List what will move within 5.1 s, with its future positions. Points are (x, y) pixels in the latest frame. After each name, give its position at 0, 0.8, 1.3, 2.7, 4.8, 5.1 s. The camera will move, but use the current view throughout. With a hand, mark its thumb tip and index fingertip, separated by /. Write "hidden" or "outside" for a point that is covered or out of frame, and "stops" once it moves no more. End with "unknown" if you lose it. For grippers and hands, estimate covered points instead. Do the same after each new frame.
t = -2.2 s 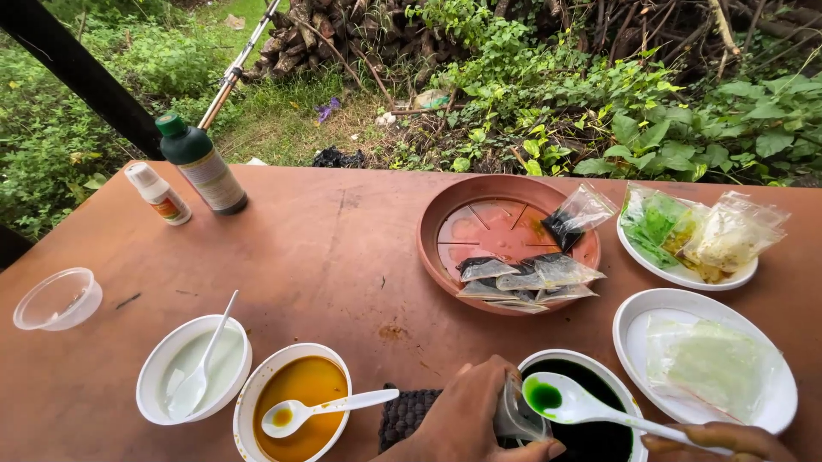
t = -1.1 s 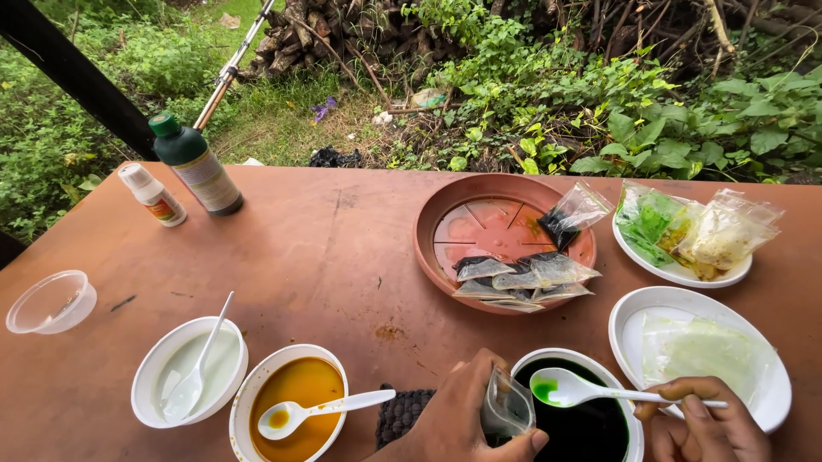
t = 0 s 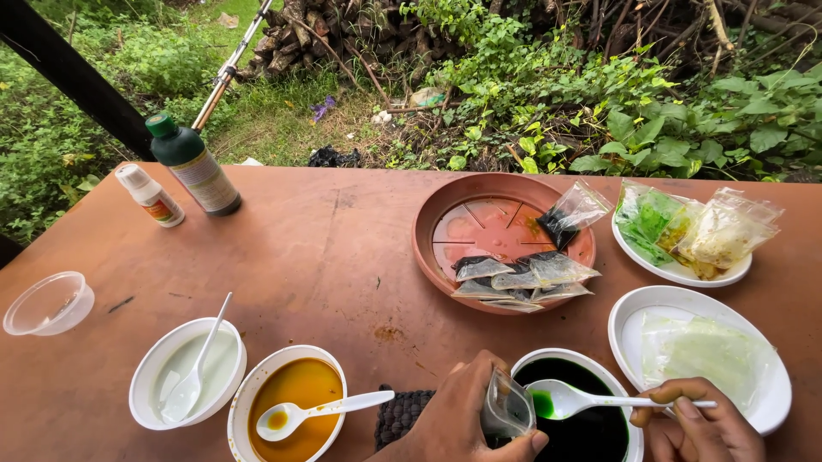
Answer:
white plastic spoon with green stain: (613, 402) (628, 404) (637, 405) (616, 403) hidden (633, 392)

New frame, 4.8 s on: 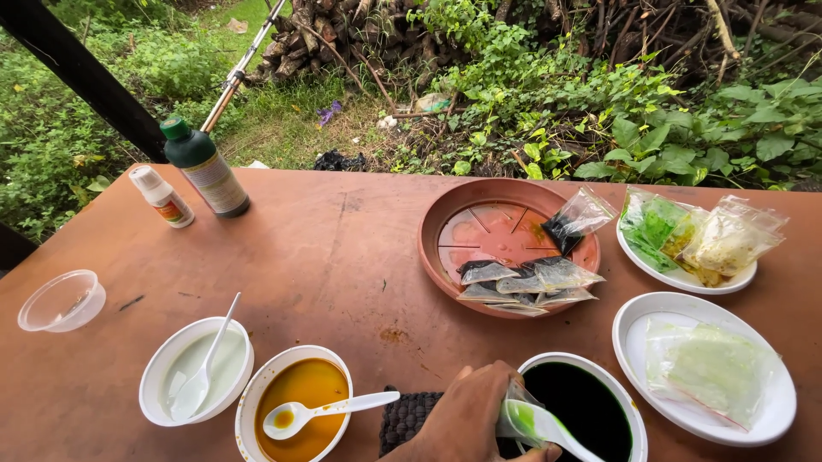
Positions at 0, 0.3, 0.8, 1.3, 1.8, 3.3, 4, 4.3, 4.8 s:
white plastic spoon with green stain: hidden (642, 399) (622, 401) (620, 409) (624, 431) hidden hidden (618, 461) (618, 461)
small clear zip bag: (516, 416) (521, 415) (492, 399) (488, 394) (487, 391) (672, 320) hidden hidden (623, 378)
left hand: (554, 453)/(518, 399) (555, 448)/(517, 397) (522, 422)/(494, 391) (523, 413)/(494, 380) (468, 374)/(491, 352) (589, 219)/(543, 275) (576, 238)/(539, 288) (614, 262)/(609, 266) (570, 250)/(536, 276)

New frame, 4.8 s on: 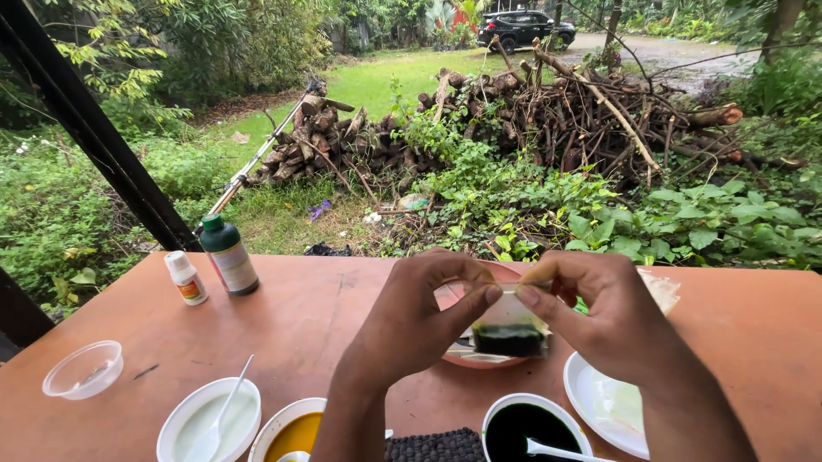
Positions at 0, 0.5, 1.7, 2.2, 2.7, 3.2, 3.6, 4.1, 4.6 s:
small clear zip bag: (510, 322) (515, 284) stops
small clear zip bag: hidden hidden hidden (627, 400) (626, 390) (627, 352) (555, 339) (555, 351) (561, 383)
left hand: (500, 286)/(485, 303) (474, 274)/(456, 245) (436, 269)/(424, 240) (456, 295)/(441, 258) (460, 302)/(445, 264) (523, 323)/(500, 312) (565, 346)/(508, 377) (536, 349)/(512, 365) (578, 399)/(550, 390)
right hand: (520, 289)/(522, 303) (523, 263)/(522, 268) (559, 251)/(562, 246) (645, 433)/(651, 412) (642, 402)/(643, 408) (655, 350)/(646, 353) (570, 349)/(574, 365) (585, 357)/(578, 355) (566, 404)/(572, 400)

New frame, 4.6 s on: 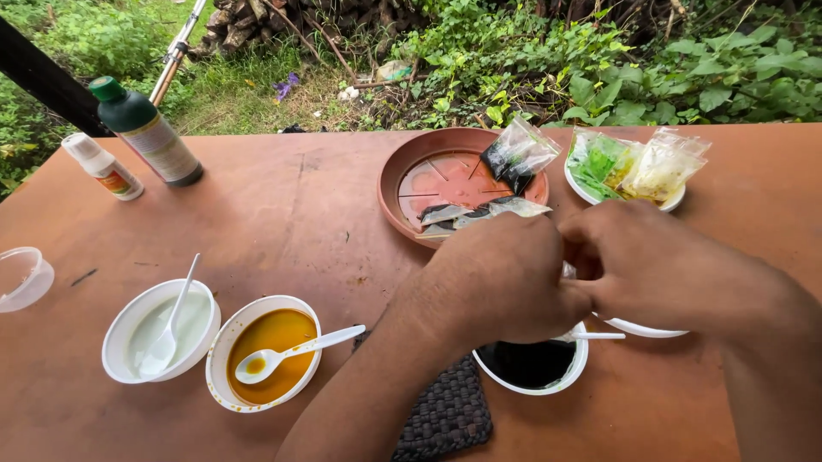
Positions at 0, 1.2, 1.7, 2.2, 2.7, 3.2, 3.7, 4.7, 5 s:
small clear zip bag: (568, 272) (652, 247) (644, 243) (632, 246) (629, 250) (640, 264) (638, 255) (627, 246) (628, 251)
left hand: (595, 295)/(554, 282) (651, 292)/(635, 209) (651, 277)/(631, 207) (663, 296)/(625, 206) (677, 299)/(623, 215) (657, 299)/(643, 221) (665, 295)/(627, 223) (649, 279)/(622, 215) (667, 288)/(636, 218)
right hand: (572, 297)/(581, 293) (679, 246)/(636, 215) (653, 251)/(660, 208) (641, 222)/(650, 230) (643, 229)/(654, 255) (655, 251)/(651, 261) (665, 256)/(608, 231) (645, 265)/(597, 220) (661, 233)/(607, 205)

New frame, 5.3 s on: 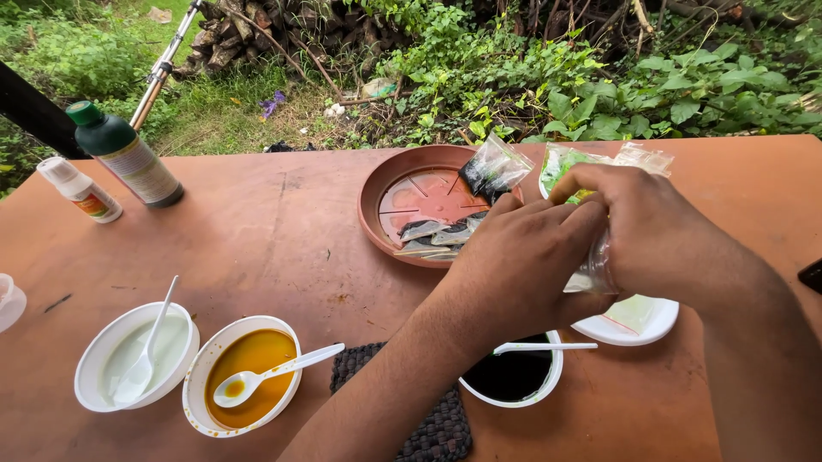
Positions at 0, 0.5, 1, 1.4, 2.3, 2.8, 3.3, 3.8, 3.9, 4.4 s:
white plastic spoon with green stain: (542, 346) (542, 346) (542, 346) (542, 346) (525, 326) (520, 320) (519, 322) (524, 323) stops
small clear zip bag: (592, 266) (582, 261) (530, 224) (472, 256) (436, 325) (431, 330) (430, 331) (436, 336) stops
left hand: (615, 291)/(591, 231) (601, 294)/(576, 234) (562, 272)/(525, 190) (498, 296)/(478, 225) (474, 344)/(444, 314) (466, 348)/(434, 319) (463, 352)/(433, 310) (468, 355)/(434, 324) (469, 354)/(433, 328) (470, 358)/(434, 333)
right hand: (613, 263)/(556, 214) (588, 273)/(573, 241) (628, 227)/(618, 221) (575, 338)/(573, 315) (564, 317)/(551, 314) (573, 309)/(553, 307) (578, 307)/(555, 311) (586, 306)/(563, 310) stops

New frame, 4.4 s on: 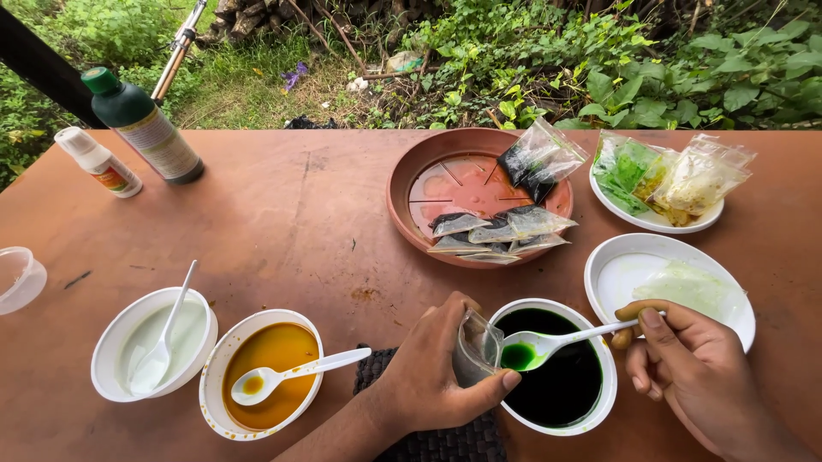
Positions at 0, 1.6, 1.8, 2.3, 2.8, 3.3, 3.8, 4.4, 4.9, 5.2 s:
white plastic spoon with green stain: (578, 335) (545, 394) (579, 364) (582, 333) (578, 335) (577, 342) (577, 346) (579, 344) (590, 338) (606, 327)
small clear zip bag: (477, 349) (498, 373) (493, 371) (475, 350) (480, 356) stops
left hand: (514, 374)/(472, 340) (523, 409)/(501, 345) (524, 405)/(497, 346) (515, 376)/(472, 334) (519, 384)/(486, 341) stops
right hand: (646, 313)/(617, 317) (614, 437)/(591, 422) (688, 386)/(653, 360) (654, 322)/(636, 322) (649, 323)/(624, 327) (646, 323)/(617, 330) (643, 323)/(616, 331) (649, 321)/(623, 330) (667, 315)/(639, 324) (698, 307)/(672, 318)

